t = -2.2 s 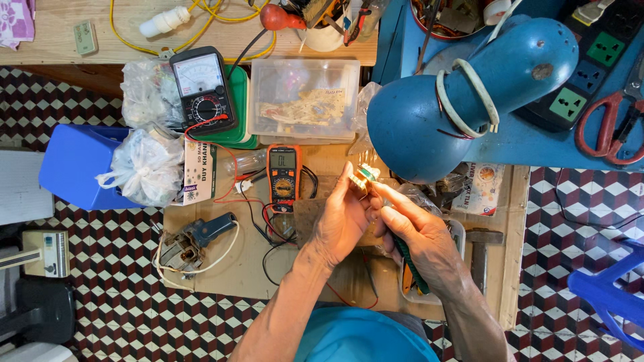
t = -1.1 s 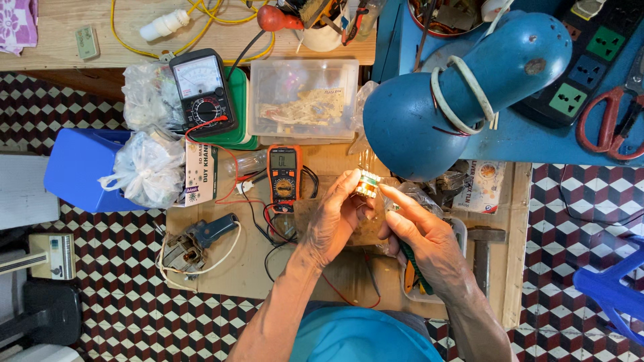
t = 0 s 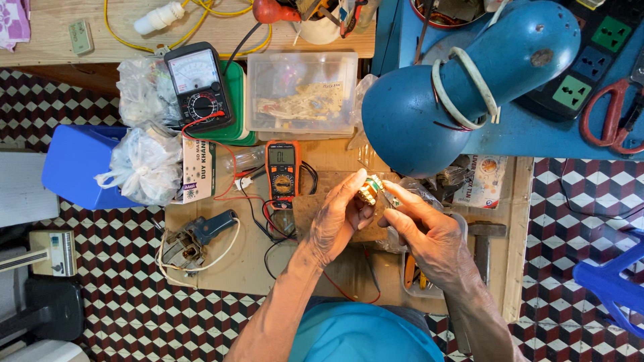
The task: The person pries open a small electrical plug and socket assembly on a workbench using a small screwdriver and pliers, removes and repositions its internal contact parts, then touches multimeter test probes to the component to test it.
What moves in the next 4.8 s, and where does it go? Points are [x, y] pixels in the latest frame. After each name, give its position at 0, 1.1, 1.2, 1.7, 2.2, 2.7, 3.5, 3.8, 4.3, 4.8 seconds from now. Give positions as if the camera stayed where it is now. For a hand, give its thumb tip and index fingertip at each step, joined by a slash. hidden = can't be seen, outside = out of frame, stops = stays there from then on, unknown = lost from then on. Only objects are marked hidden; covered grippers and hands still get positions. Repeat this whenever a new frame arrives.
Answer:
small yellow and green transformer component: [370, 190] [376, 188] [377, 187] [387, 189] [382, 187] [377, 186] [384, 179] [382, 178] [379, 177] [368, 176]
green-handled utility knife: [396, 216] [399, 214] hidden hidden hidden [428, 246] [420, 247] [417, 249] [422, 248] [403, 249]
left hand: [356, 172]/[369, 188] [362, 175]/[373, 189] [364, 174]/[373, 189] [384, 181]/[383, 182] [376, 179]/[380, 177] [358, 180]/[376, 174] [374, 184]/[377, 167] [367, 179]/[374, 163] [360, 178]/[372, 155] [370, 191]/[361, 161]
right hand: [391, 216]/[389, 183] [396, 214]/[388, 185] [396, 214]/[389, 184] [401, 213]/[399, 185] [420, 215]/[417, 185] [423, 202]/[413, 176] [414, 197]/[399, 177] [409, 201]/[394, 182] [419, 196]/[402, 178] [397, 195]/[383, 172]

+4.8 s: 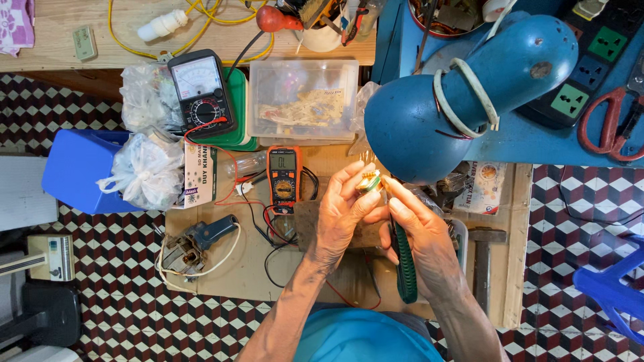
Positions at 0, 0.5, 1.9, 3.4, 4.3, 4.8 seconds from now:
small yellow and green transformer component: [369, 182] [365, 187] [371, 193] [379, 196] stops
green-handled utility knife: [404, 255] [409, 253] [401, 234] [410, 254] stops
left hand: [371, 197]/[361, 167] [376, 203]/[363, 177] [375, 209]/[364, 181] [382, 215]/[373, 185] stops
right hand: [398, 202]/[384, 178] [393, 210]/[382, 185] [377, 226]/[379, 195] [393, 226]/[387, 197] stops

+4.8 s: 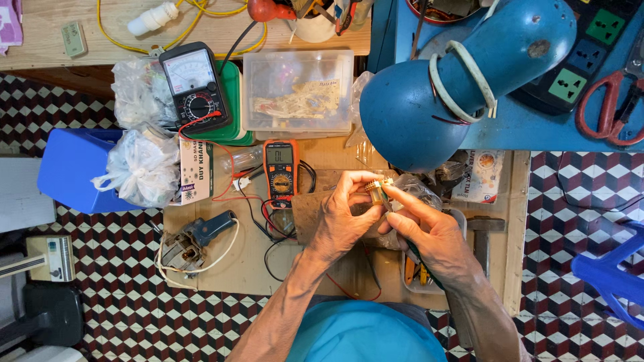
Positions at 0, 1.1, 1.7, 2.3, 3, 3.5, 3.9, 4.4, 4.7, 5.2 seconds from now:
small yellow and green transformer component: [377, 190] [376, 192] [380, 194] [369, 202] [368, 200] [368, 200] [369, 198] [368, 202] [367, 198] [364, 208]
green-handled utility knife: [411, 244] [413, 245] [418, 249] [426, 240] [404, 249] [405, 248] [408, 244] [417, 251] stops
left hand: [382, 205]/[373, 178] [381, 204]/[372, 181] [385, 207]/[378, 181] [374, 216]/[363, 189] [373, 214]/[365, 188] [373, 214]/[365, 187] [376, 212]/[365, 187] [373, 220]/[370, 184] [369, 207]/[367, 184] [353, 211]/[364, 195]
right hand: [394, 219]/[388, 189] [394, 214]/[385, 191] [401, 212]/[391, 192] [413, 209]/[405, 183] [388, 223]/[380, 192] [387, 223]/[381, 192] [393, 216]/[381, 196] [396, 214]/[382, 195] stops

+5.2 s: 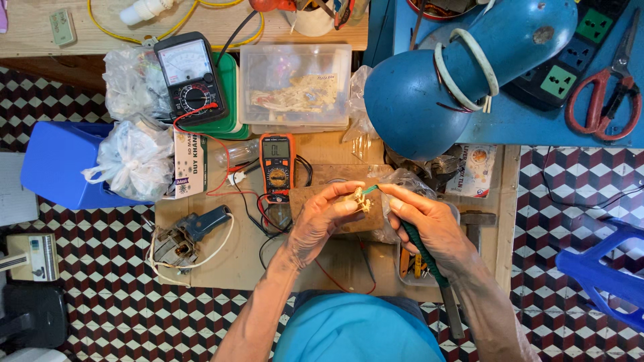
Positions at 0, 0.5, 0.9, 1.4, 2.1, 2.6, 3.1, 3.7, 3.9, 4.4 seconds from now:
small yellow and green transformer component: [361, 200] [352, 204] [350, 198] [334, 195] [361, 182] [358, 178] [350, 174] [355, 191] [355, 196] [384, 185]
green-handled utility knife: [416, 240] [412, 243] [413, 245] [446, 244] [433, 249] [408, 239] [396, 227] [392, 228] [402, 218] [403, 207]
strip of green tape: [370, 189] [366, 190] [368, 187] [410, 175] hidden hidden hidden hidden hidden hidden
left hand: [351, 203]/[361, 188] [336, 200]/[354, 188] [345, 196]/[357, 181] [320, 196]/[332, 186] [341, 180]/[360, 168] [339, 171]/[363, 158] [330, 161]/[361, 171] [344, 165]/[363, 175] [342, 169]/[363, 184] [372, 189]/[379, 171]
right hand: [395, 204]/[383, 187] [394, 205]/[381, 188] [396, 206]/[386, 187] [435, 206]/[427, 186] [421, 206]/[414, 190] [397, 200]/[386, 177] [387, 206]/[381, 173] [380, 200]/[374, 172] [369, 214]/[374, 179] [378, 199]/[390, 181]

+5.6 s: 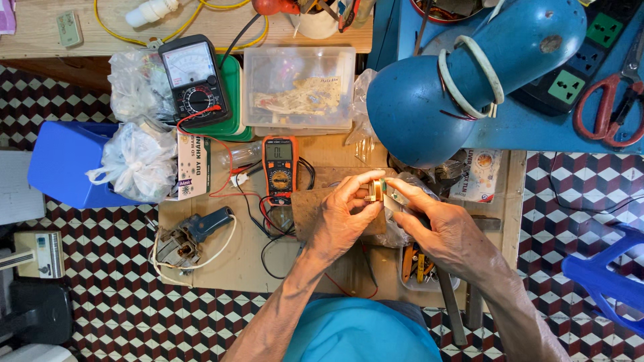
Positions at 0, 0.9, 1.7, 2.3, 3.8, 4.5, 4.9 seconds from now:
small yellow and green transformer component: [375, 191] [375, 191] [362, 206] stops
green-handled utility knife: [404, 211] [409, 212] [438, 232] [406, 229] [407, 230] [410, 231] [411, 247]
left hand: [381, 204]/[382, 171] [381, 206]/[383, 172] [360, 222]/[371, 188] [370, 222]/[379, 188] [368, 214]/[372, 189] [371, 214]/[370, 190] [365, 217]/[370, 192]
right hand: [395, 215]/[389, 177] [397, 213]/[390, 184] [420, 199]/[406, 179] [392, 230]/[389, 195] [391, 229]/[385, 197] [389, 225]/[382, 198] [400, 221]/[389, 202]

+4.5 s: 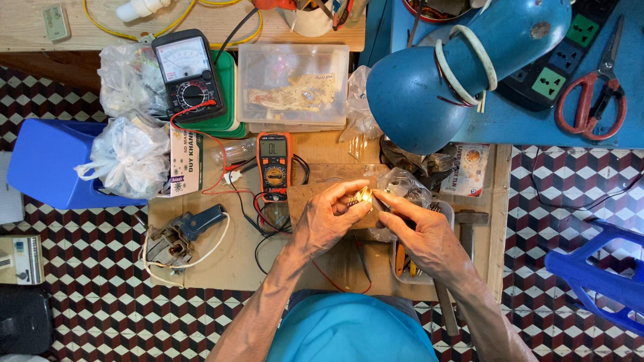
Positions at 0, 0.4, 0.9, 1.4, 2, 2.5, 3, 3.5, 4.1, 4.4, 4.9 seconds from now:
small yellow and green transformer component: [361, 197] [361, 199] [357, 199] [358, 222] [387, 134] [397, 130] [408, 126] [408, 126] [408, 126] [408, 126] [398, 195]
green-handled utility knife: [404, 221] [405, 238] [430, 211] [407, 213] [419, 265] [453, 258] [465, 206] [447, 199] [446, 213] [445, 220] [445, 233]
left hand: [366, 206]/[364, 184] [360, 209]/[365, 185] [350, 214]/[356, 185] [341, 224]/[355, 214] [399, 136]/[393, 114] [423, 130]/[409, 78] [274, 261]/[281, 258] [291, 278]/[286, 266] [299, 251]/[298, 235] [280, 251]/[281, 236] [325, 235]/[320, 174]
right hand: [384, 216]/[377, 191] [394, 212]/[383, 195] [410, 202]/[418, 178] [412, 225]/[432, 208] [408, 277]/[418, 264] [435, 262]/[439, 250] [445, 202]/[448, 190] [435, 187]/[439, 168] [422, 128]/[428, 99] [415, 137]/[415, 105] [390, 184]/[398, 188]

